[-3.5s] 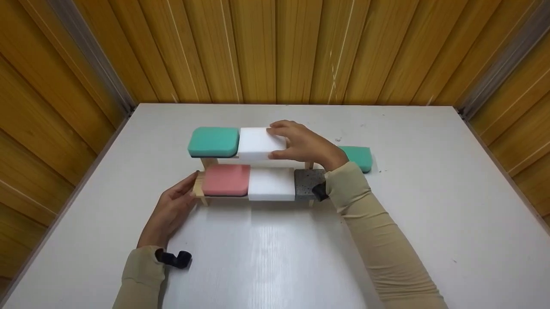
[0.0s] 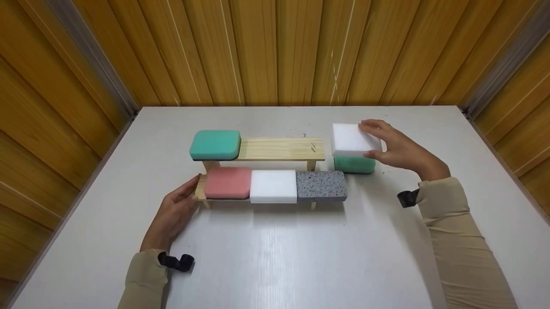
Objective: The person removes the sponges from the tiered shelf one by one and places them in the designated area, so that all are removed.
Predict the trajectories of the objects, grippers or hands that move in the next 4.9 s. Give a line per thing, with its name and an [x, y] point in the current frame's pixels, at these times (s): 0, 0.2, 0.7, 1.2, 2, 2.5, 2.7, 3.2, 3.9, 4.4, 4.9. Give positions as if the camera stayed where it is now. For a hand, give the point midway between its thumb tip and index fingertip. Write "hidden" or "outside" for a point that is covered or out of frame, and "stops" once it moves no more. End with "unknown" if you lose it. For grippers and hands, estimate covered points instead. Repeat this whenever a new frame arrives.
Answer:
white sponge: [356, 140] [362, 140] [373, 143] [382, 147] [393, 151] [399, 153] [399, 154] [399, 158] [396, 161] stops
right hand: [367, 142] [372, 143] [383, 146] [394, 150] [405, 155] [410, 157] [410, 158] [409, 161] [405, 164] stops

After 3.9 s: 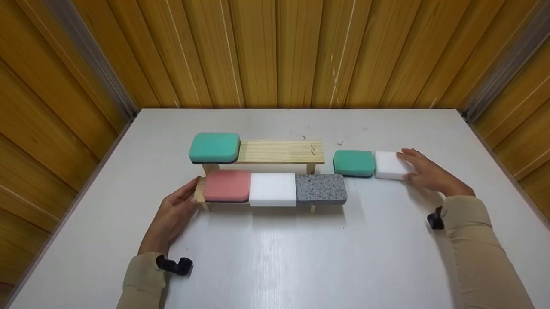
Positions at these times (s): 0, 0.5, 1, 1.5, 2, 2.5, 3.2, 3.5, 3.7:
right hand: [405, 167] [404, 169] [403, 168] [399, 161] [392, 154] [381, 148] [361, 141] [351, 139] [343, 138]

